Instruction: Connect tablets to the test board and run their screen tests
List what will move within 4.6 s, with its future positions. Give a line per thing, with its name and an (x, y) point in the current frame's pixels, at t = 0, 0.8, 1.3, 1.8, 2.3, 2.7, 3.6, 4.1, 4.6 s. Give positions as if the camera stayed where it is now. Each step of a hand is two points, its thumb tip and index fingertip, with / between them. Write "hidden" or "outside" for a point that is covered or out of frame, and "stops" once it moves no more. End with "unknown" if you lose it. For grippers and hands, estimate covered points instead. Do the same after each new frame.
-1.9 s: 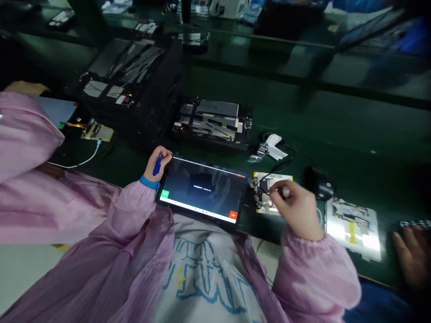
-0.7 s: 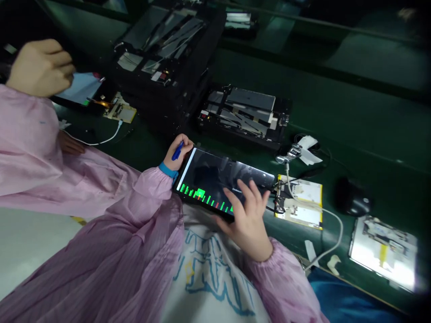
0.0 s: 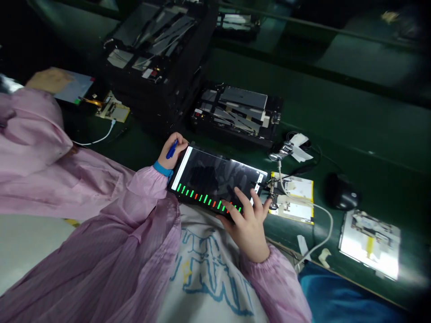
black test cable with plug: (290, 174) (290, 174) (290, 174) (290, 174) (290, 174) (290, 174) (300, 173) (304, 171) (304, 171)
right hand: (222, 213)/(222, 203) (280, 194)/(272, 198) (283, 190)/(269, 189) (279, 188)/(267, 190) (278, 188)/(271, 178) (272, 188)/(269, 178) (272, 188)/(274, 175) (260, 196)/(277, 174) (295, 196)/(305, 189)

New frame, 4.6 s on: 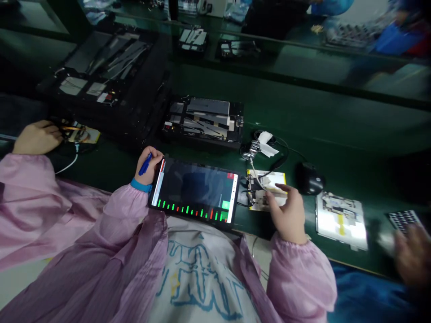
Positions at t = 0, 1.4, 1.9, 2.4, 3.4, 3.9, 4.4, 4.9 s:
black tablet screen assembly: (195, 191) (195, 193) (196, 193) (194, 194) (194, 193) (194, 196) (192, 207) (194, 194)
blue marker pen: (145, 164) (145, 165) (146, 165) (145, 165) (145, 164) (140, 173) (95, 211) (128, 219)
left hand: (162, 157)/(154, 157) (161, 158)/(154, 158) (162, 158)/(154, 158) (161, 158)/(153, 158) (162, 158)/(154, 158) (157, 162)/(146, 162) (125, 187)/(103, 195) (145, 207)/(133, 217)
right hand: (268, 193)/(276, 184) (255, 192)/(248, 188) (256, 193)/(247, 189) (256, 193)/(256, 193) (256, 194)/(254, 194) (259, 196)/(257, 197) (239, 221)/(231, 211) (243, 211)/(231, 191)

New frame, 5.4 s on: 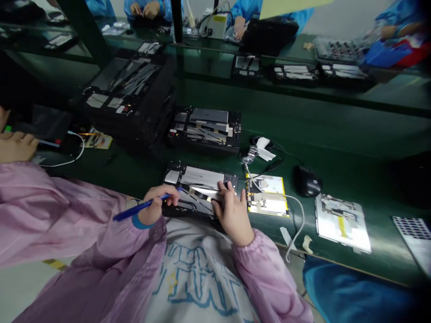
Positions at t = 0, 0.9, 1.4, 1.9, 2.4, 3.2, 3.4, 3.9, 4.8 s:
black tablet screen assembly: (202, 191) (202, 187) (202, 187) (202, 187) (201, 184) (229, 88) (216, 89) stops
black tablet screen assembly: (205, 127) (205, 127) (205, 127) (205, 127) (205, 127) (205, 127) (200, 129) (194, 134) (189, 197)
blue marker pen: (161, 211) (202, 204) (194, 200) (193, 204) (145, 176) (160, 168) (160, 169) (148, 171) (147, 184)
right hand: (215, 201)/(216, 191) (249, 156)/(245, 159) (230, 196)/(226, 196) (224, 206)/(221, 202) (233, 199)/(243, 178) (247, 98)/(250, 101) (228, 116)/(232, 118) (226, 119)/(234, 112) (204, 204)/(211, 185)

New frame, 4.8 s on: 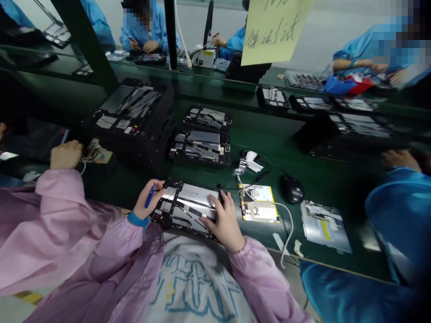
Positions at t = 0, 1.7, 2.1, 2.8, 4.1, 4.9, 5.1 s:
black tablet screen assembly: (190, 208) (204, 207) (215, 205) (239, 196) stops
blue marker pen: (150, 196) (138, 204) (194, 207) (242, 202) (242, 205) (246, 205) (246, 206)
left hand: (166, 190)/(161, 188) (154, 192)/(142, 191) (205, 203)/(203, 202) (244, 196)/(245, 195) (244, 199)/(245, 199) (247, 199)/(248, 198) (248, 199)/(248, 198)
right hand: (204, 215)/(210, 196) (223, 219)/(217, 215) (242, 208)/(241, 200) (248, 208)/(247, 200) (250, 212)/(249, 202) stops

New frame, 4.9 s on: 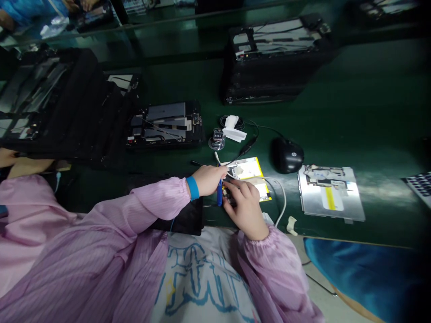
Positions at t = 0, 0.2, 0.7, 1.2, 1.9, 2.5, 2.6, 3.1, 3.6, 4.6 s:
blue marker pen: (220, 191) (221, 191) (220, 185) (224, 212) (217, 211) (217, 208) (217, 208) (218, 207) (215, 201) (217, 207)
left hand: (222, 183)/(223, 181) (223, 183)/(223, 182) (227, 180)/(224, 176) (228, 205)/(230, 203) (219, 204)/(221, 207) (215, 200)/(220, 202) (215, 200)/(220, 201) (215, 200)/(220, 200) (212, 194)/(217, 194) (216, 199)/(220, 200)
right hand: (226, 197)/(223, 182) (225, 198)/(223, 182) (235, 197)/(230, 182) (239, 203)/(237, 207) (242, 200)/(240, 201) (233, 205)/(230, 198) (232, 206)/(228, 197) (229, 205)/(226, 196) stops

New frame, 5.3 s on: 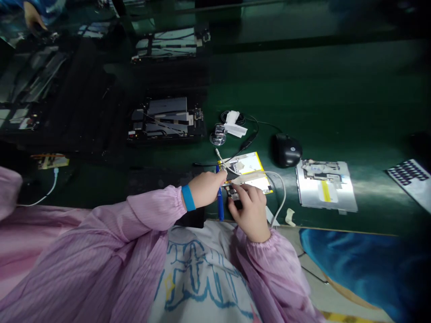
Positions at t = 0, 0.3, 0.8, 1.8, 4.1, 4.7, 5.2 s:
black tablet screen assembly: (166, 190) (166, 190) (166, 190) (166, 190) (171, 200) (174, 196) (170, 200)
blue marker pen: (220, 194) (222, 194) (225, 193) (225, 192) (80, 185) stops
left hand: (218, 188)/(222, 188) (219, 188)/(224, 186) (223, 184)/(226, 183) (224, 184)/(224, 184) (110, 180)/(115, 171) (128, 173)/(134, 173) (126, 178)/(127, 170)
right hand: (231, 198)/(231, 185) (231, 197)/(231, 186) (230, 197)/(229, 184) (228, 194)/(228, 181) (179, 226)/(166, 207) (164, 228)/(143, 218) (134, 178)/(135, 171)

